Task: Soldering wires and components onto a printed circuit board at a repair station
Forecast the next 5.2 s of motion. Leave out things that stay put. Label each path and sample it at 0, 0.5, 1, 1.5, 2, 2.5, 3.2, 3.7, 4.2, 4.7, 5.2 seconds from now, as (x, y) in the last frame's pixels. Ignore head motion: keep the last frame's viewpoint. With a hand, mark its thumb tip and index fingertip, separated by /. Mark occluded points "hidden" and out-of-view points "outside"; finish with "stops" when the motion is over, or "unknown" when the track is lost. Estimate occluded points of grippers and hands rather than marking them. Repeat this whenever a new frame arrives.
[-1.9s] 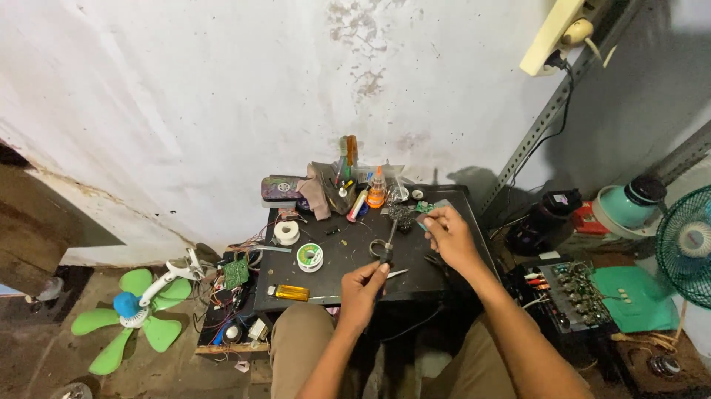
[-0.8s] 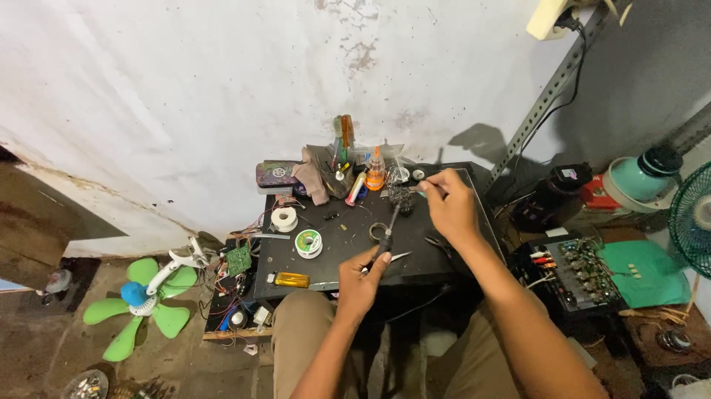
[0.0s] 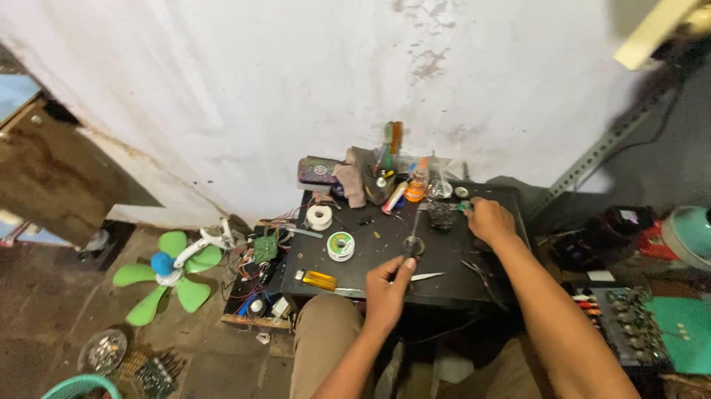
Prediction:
blue-handled soldering iron: (409, 255) (414, 250) (398, 247) (379, 245) (386, 246) (385, 245) (408, 261) (424, 261) (431, 266) stops
small green circuit board: (461, 206) (467, 219) (461, 207) (365, 207) (365, 207) (358, 209) (367, 211) stops
small reddish sandpaper piece: hidden hidden hidden (456, 239) (456, 239) (456, 239) (472, 237) (490, 207) (503, 208) (493, 214) (491, 215)
left hand: (412, 260)/(411, 280) (415, 261)/(419, 264) (398, 257)/(412, 258) (380, 256)/(394, 265) (387, 255)/(402, 257) (386, 254)/(400, 253) (402, 260)/(423, 271) (424, 267)/(429, 279) (435, 272)/(435, 280) (434, 271)/(432, 289) (428, 269)/(442, 286)
right hand: (468, 212)/(473, 202) (472, 221)/(476, 211) (465, 207)/(467, 201) (368, 203)/(367, 197) (370, 222)/(367, 211) (365, 214)/(364, 210) (471, 237)/(476, 228) (478, 214)/(476, 211) (469, 213)/(468, 210) (459, 226)/(459, 222) (455, 232)/(456, 226)

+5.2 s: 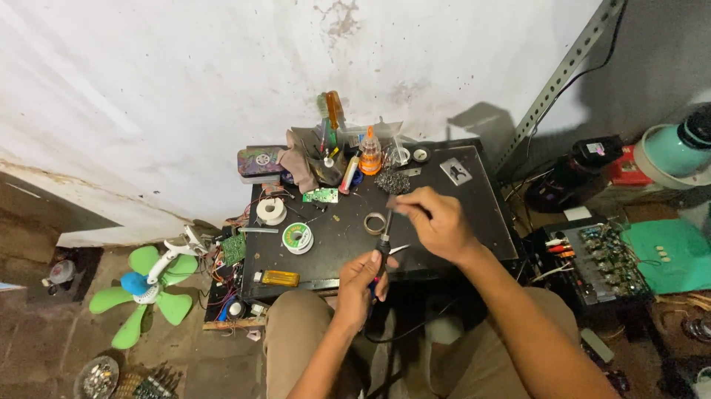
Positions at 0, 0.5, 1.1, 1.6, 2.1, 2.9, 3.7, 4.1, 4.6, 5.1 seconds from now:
blue-handled soldering iron: (381, 253) (376, 254) (374, 253) (375, 252) (378, 249) (376, 250) (376, 252) (376, 251) (366, 248) (358, 246)
small reddish sandpaper piece: (392, 203) (402, 188) (401, 187) (391, 204) (409, 193) (389, 199) (392, 197) (398, 200) (411, 212) (415, 224)
left hand: (378, 253)/(397, 268) (370, 250)/(393, 272) (364, 250)/(390, 269) (365, 250)/(389, 272) (384, 256)/(383, 269) (384, 259)/(372, 268) (380, 263)/(370, 261) (381, 260)/(373, 258) (374, 253)/(365, 273) (365, 250)/(357, 271)
right hand: (400, 208)/(400, 202) (413, 193)/(411, 189) (406, 190)/(405, 187) (402, 209)/(401, 204) (420, 192)/(414, 186) (405, 205)/(396, 200) (395, 196)/(392, 197) (399, 196)/(392, 191) (412, 213)/(415, 207) (446, 171)/(449, 153)

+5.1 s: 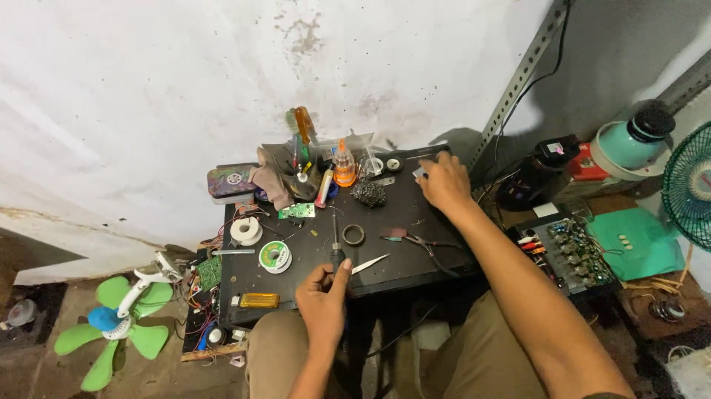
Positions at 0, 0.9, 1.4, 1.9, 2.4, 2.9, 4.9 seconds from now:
blue-handled soldering iron: (338, 259) (328, 260) (331, 261) (410, 223) (454, 182) (449, 185) (452, 194)
black-handled pliers: (429, 247) (431, 247) (428, 228) (425, 213) stops
large circuit board with five knobs and wires: (573, 252) (573, 252) (573, 252) (573, 252) (573, 252) (573, 252) (614, 232)
left hand: (346, 263)/(338, 285) (337, 262)/(333, 289) (337, 259)/(331, 290) (401, 248)/(396, 236) outside/(469, 390) unknown
right hand: (420, 179)/(422, 161) (435, 266)/(444, 242) (399, 216)/(408, 203) (413, 253)/(417, 256) (452, 204)/(459, 203) (451, 206)/(458, 207) (592, 257)/(649, 227)

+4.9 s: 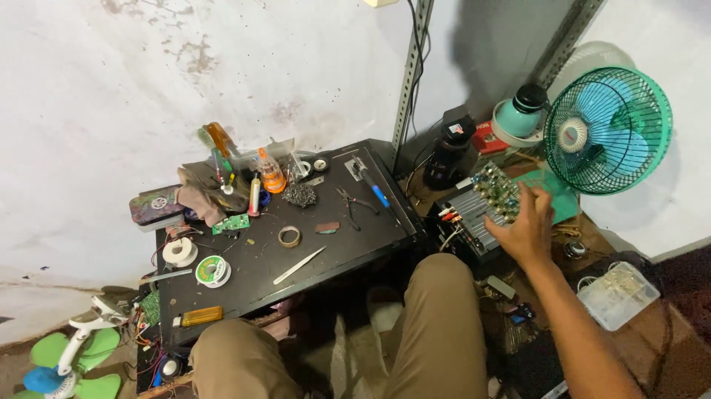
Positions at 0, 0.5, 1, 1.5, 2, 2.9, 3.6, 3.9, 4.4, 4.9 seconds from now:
large circuit board with five knobs and wires: (499, 193) (427, 233) (328, 309) (316, 313) (329, 309) (292, 336) (286, 364) (284, 360) (297, 335) (298, 346)
left hand: outside (345, 359)/(349, 325) (261, 336)/(279, 321) (251, 350)/(269, 331) (267, 360)/(282, 326) (288, 365)/(272, 324) outside/(274, 356) outside/(271, 341) (286, 376)/(272, 323) (280, 386)/(277, 324)
right hand: (487, 217)/(520, 184) (428, 274)/(457, 211) (353, 358)/(366, 255) (348, 365)/(366, 257) (363, 355)/(364, 257) (314, 396)/(304, 323) outside/(327, 317) outside/(327, 315) (323, 396)/(322, 312) outside/(323, 309)

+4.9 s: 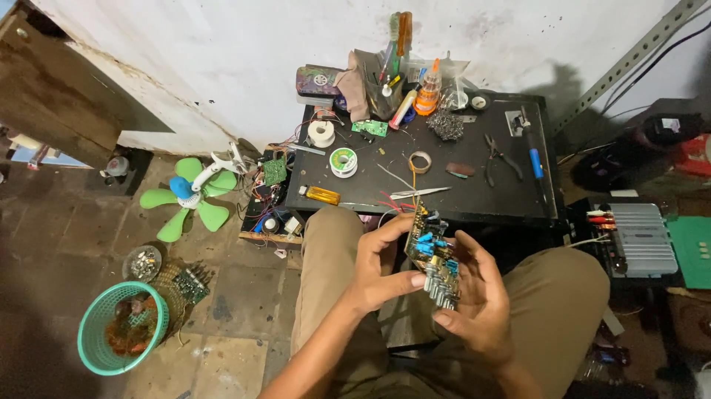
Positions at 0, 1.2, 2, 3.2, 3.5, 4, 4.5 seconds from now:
large circuit board with five knobs and wires: (431, 253) (442, 257) (436, 252) (453, 211) (454, 214) (457, 249) (445, 256)
left hand: (426, 275)/(430, 223) (424, 283)/(438, 220) (420, 281)/(439, 227) (454, 230)/(446, 188) (462, 240)/(443, 193) (465, 254)/(467, 229) (450, 247)/(463, 252)
right hand: (439, 310)/(460, 234) (459, 318)/(516, 220) (452, 310)/(488, 220) (506, 226)/(509, 218) (516, 224)/(510, 213) (493, 240)/(507, 204) (499, 246)/(501, 218)

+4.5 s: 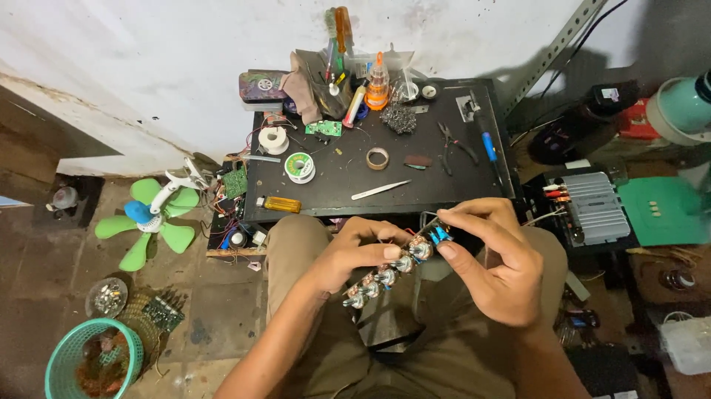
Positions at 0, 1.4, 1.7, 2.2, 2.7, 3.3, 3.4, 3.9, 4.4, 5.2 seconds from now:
large circuit board with five knobs and wires: (394, 259) (381, 244) (378, 252) (376, 254) (375, 252) (374, 253) (375, 250) (379, 238) (377, 241) (374, 247)
left hand: (398, 250)/(415, 251) (391, 262)/(388, 229) (392, 257)/(391, 245) (389, 258)/(395, 255) (387, 256)/(392, 252) (386, 258)/(392, 251) (386, 258)/(390, 242) (392, 263)/(383, 228) (388, 260)/(382, 230) (388, 247)/(385, 240)
right hand: (444, 243)/(443, 215) (432, 254)/(439, 234) (431, 255)/(439, 231) (429, 259)/(437, 233) (428, 256)/(432, 231) (426, 256)/(432, 232) (425, 256)/(431, 232) (429, 253)/(437, 233) (428, 253)/(435, 231) (424, 253)/(430, 229)

